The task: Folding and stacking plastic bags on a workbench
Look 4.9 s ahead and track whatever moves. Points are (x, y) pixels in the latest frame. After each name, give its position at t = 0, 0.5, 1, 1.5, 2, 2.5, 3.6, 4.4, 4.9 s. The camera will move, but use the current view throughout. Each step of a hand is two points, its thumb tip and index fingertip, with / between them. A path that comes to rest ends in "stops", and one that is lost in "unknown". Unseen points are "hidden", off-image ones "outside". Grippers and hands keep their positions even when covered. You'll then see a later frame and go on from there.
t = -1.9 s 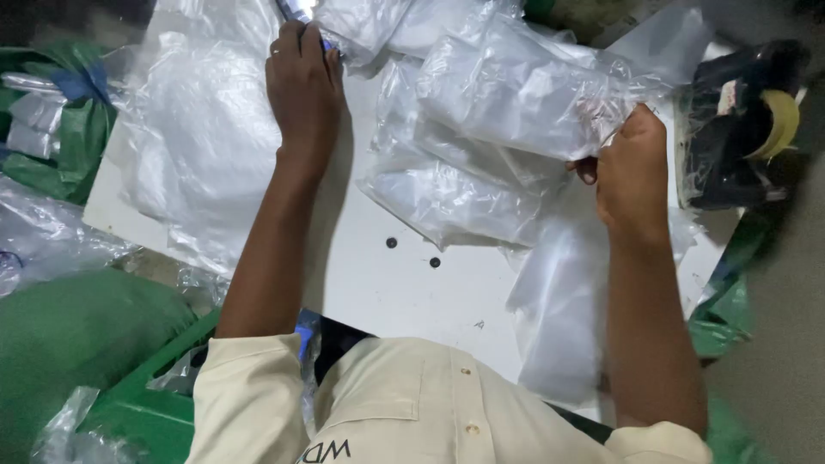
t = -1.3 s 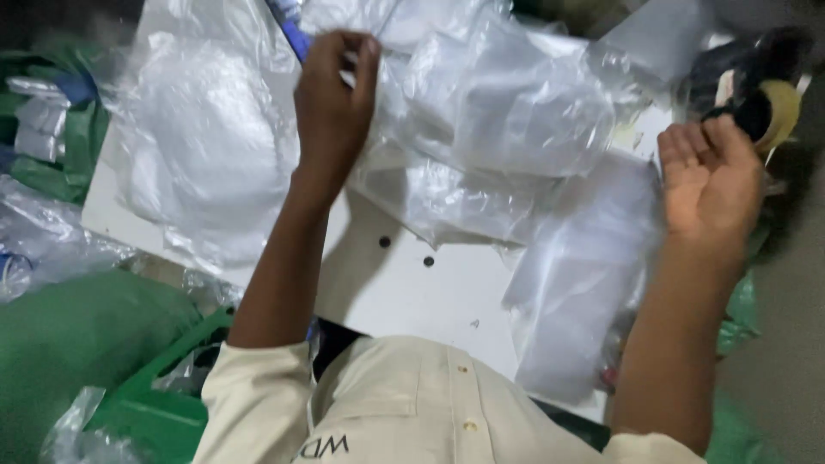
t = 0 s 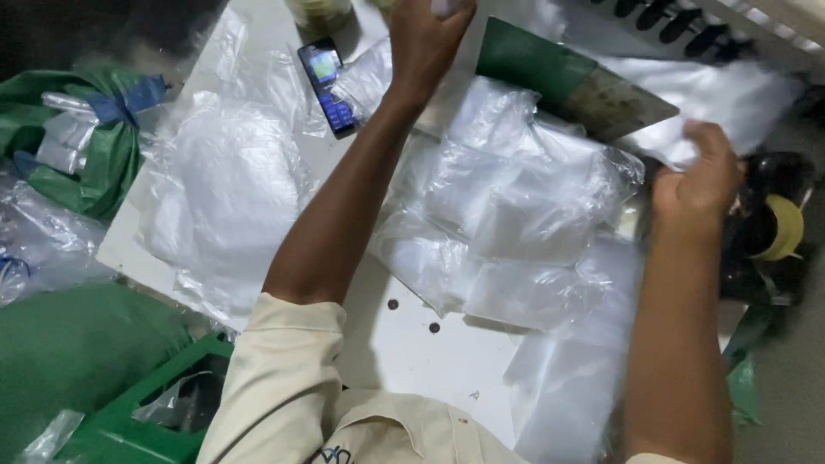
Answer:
stack of translucent plastic bags: (709, 106) (682, 275) (476, 457) (452, 450) (476, 418) (506, 410) (459, 344) (436, 384) (431, 344)
stack of translucent plastic bags: (447, 8) (444, 381) (421, 375) (421, 375) (421, 375) (421, 375) (421, 375) (421, 375) hidden
single clear plastic bag: hidden hidden hidden hidden hidden (247, 249) (247, 202) (412, 299) (408, 268)
left hand: (469, 4)/outside (433, 340)/(443, 306) (440, 413)/(406, 350) (438, 436)/(399, 435) (469, 445)/(473, 424) (291, 301)/(267, 306) (266, 260)/(264, 273) (375, 338)/(379, 348) (411, 332)/(406, 335)
right hand: (691, 122)/(701, 127) (768, 295)/(774, 285) outside outside/(446, 421) (462, 455)/(498, 400) (506, 439)/(500, 389) (459, 367)/(473, 344) (442, 410)/(457, 370) (436, 378)/(451, 337)

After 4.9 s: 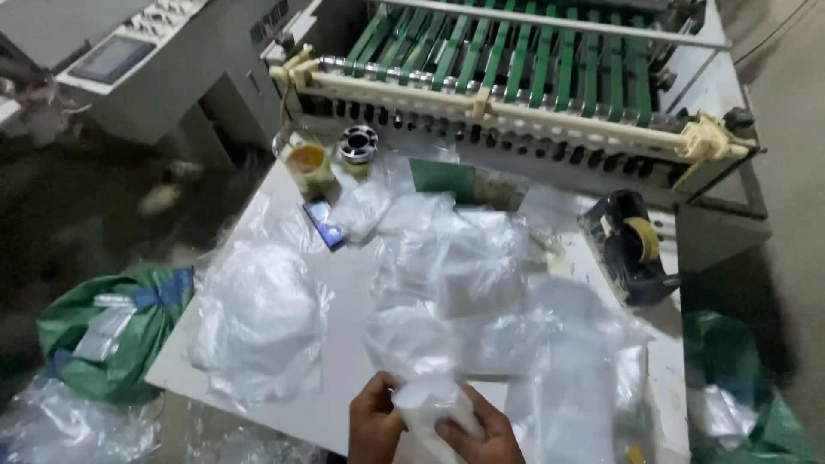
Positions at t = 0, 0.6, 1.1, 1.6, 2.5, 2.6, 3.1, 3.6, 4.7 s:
stack of translucent plastic bags: (436, 412) (470, 404) (447, 420) (428, 375) (427, 263) stops
stack of translucent plastic bags: hidden hidden hidden hidden (427, 388) (437, 381) outside (480, 426) (487, 407)
single clear plastic bag: (406, 354) (429, 358) (427, 367) (419, 367) (427, 263) stops
left hand: (411, 388)/(407, 393) (426, 381)/(426, 387) (441, 380)/(435, 392) (462, 410)/(458, 403) (422, 389)/(402, 377) (430, 414)/(419, 393) (447, 438)/(425, 458) (474, 406)/(476, 388) (330, 354)/(345, 369)
right hand: (439, 421)/(446, 387) (468, 412)/(473, 406) (469, 446)/(446, 405) (456, 416)/(447, 406) (436, 403)/(470, 363) (449, 420)/(477, 359) outside/(477, 441) (511, 422)/(500, 393) (473, 406)/(479, 389)

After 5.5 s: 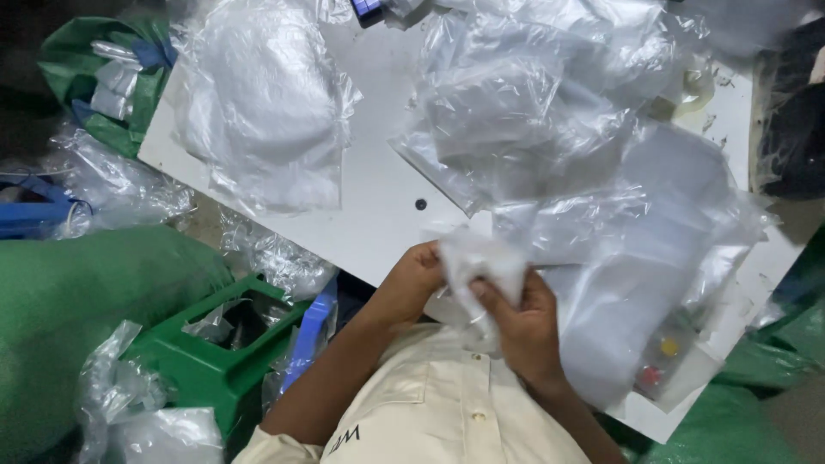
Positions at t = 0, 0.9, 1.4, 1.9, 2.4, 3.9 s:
stack of translucent plastic bags: (481, 277) (484, 285) (521, 199) (494, 74) stops
stack of translucent plastic bags: (612, 316) (612, 316) (612, 316) (619, 318) (610, 333) (511, 370)
single clear plastic bag: (454, 264) (458, 248) (521, 199) (494, 74) stops
left hand: (456, 268)/(459, 270) (488, 270)/(488, 260) (499, 327)/(497, 316) (567, 313)/(561, 282) (617, 319)/(599, 272) (499, 355)/(442, 369)
right hand: (475, 289)/(486, 268) (498, 281)/(512, 248) (593, 236)/(587, 224) (684, 313)/(704, 314) (634, 312)/(668, 329) (547, 389)/(516, 373)

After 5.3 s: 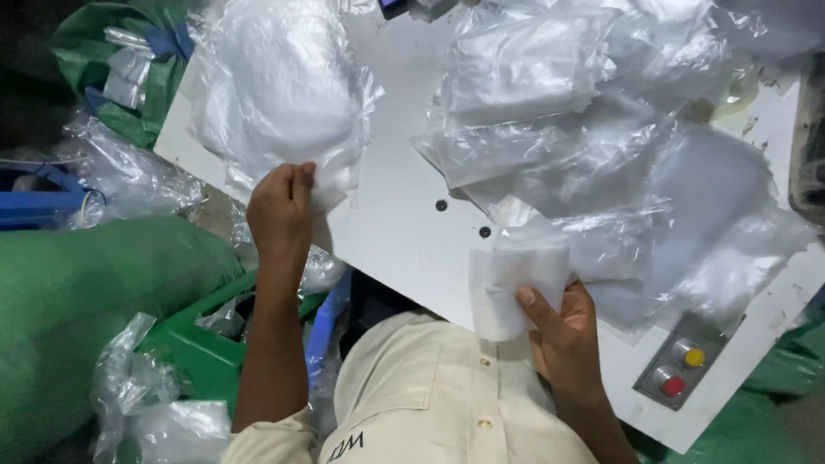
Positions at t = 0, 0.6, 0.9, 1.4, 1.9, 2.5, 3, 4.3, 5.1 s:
stack of translucent plastic bags: (520, 281) (534, 274) (476, 292) (482, 276) (486, 213) (477, 142) stops
stack of translucent plastic bags: (696, 206) (696, 206) (696, 206) (696, 206) (696, 206) (697, 229) (692, 225) (716, 416) (530, 373)
single clear plastic bag: (297, 116) (324, 139) (417, 216) (450, 231) (484, 213) (468, 140) stops
left hand: (310, 169)/(313, 183) (322, 178)/(325, 192) (446, 247)/(439, 251) (509, 273)/(502, 271) (566, 296)/(569, 287) (687, 208)/(665, 174) (669, 218)/(656, 174) (700, 328)/(727, 356) (523, 395)/(506, 389)
right hand: (524, 289)/(531, 259) (533, 277)/(542, 259) (484, 293)/(494, 252) (502, 307)/(492, 297) (522, 267)/(520, 230) (710, 248)/(743, 246) (702, 251)/(735, 246) (775, 374)/(720, 341) (597, 339)/(604, 337)

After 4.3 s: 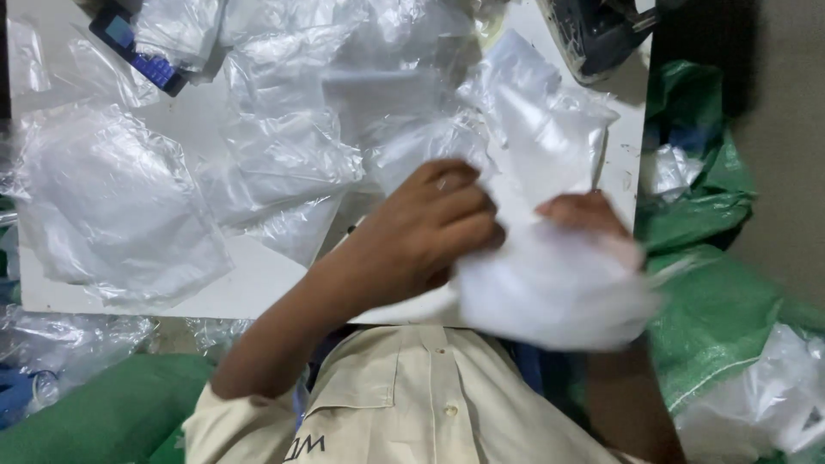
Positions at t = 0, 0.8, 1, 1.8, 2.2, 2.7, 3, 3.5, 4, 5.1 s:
stack of translucent plastic bags: (554, 286) (438, 332) (455, 323) (474, 262) (506, 259) (523, 247) stops
stack of translucent plastic bags: hidden hidden hidden hidden hidden hidden outside (565, 72) (495, 176) (386, 325)
stack of translucent plastic bags: hidden hidden hidden hidden hidden hidden hidden (253, 117) (370, 238) (345, 231)
left hand: (478, 224)/(495, 236) (394, 354)/(393, 356) (394, 369)/(400, 360) (435, 282)/(390, 234) (439, 263)/(453, 224) unknown
right hand: (587, 227)/(549, 222) (484, 271)/(489, 266) (504, 304)/(502, 278) (484, 278)/(497, 253) (496, 265)/(502, 248) outside outside (554, 100)/(582, 122) (509, 199)/(536, 176) (430, 306)/(416, 276)

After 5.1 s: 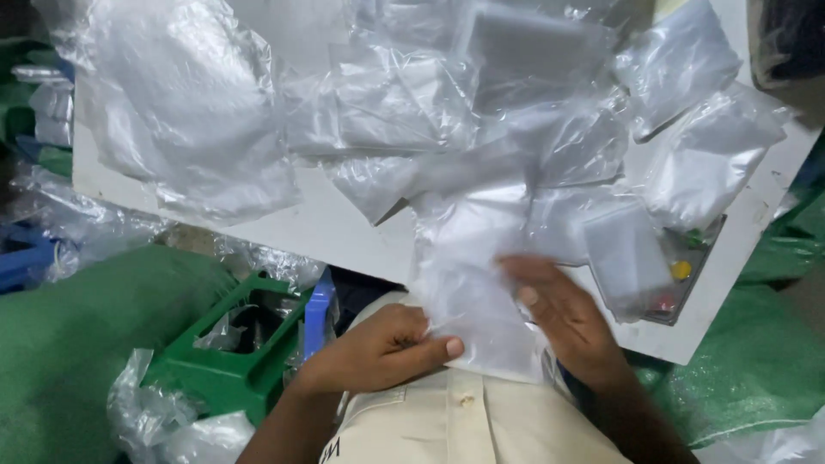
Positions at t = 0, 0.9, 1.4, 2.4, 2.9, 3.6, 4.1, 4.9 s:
stack of translucent plastic bags: (480, 316) (400, 285) (453, 266) (489, 267) (473, 252) (404, 239) (487, 56) (487, 56)
stack of translucent plastic bags: (474, 213) (474, 213) (474, 213) (474, 213) (474, 213) (474, 213) (458, 241) (471, 306)
single clear plastic bag: hidden (168, 158) (187, 143) (291, 218) (419, 239) (384, 229) (487, 56) (487, 56)
left hand: (460, 347)/(404, 357) (439, 271)/(443, 251) (240, 179)/(236, 187) (248, 189)/(263, 192) (393, 204)/(415, 215) (453, 255)/(447, 245) (401, 236)/(378, 217) (444, 328)/(396, 350)
right hand: (527, 305)/(516, 267) (463, 300)/(485, 228) (473, 256)/(485, 234) (499, 259)/(524, 240) (479, 265)/(503, 229) (453, 281)/(441, 260) (535, 166)/(541, 172) (516, 312)/(526, 268)

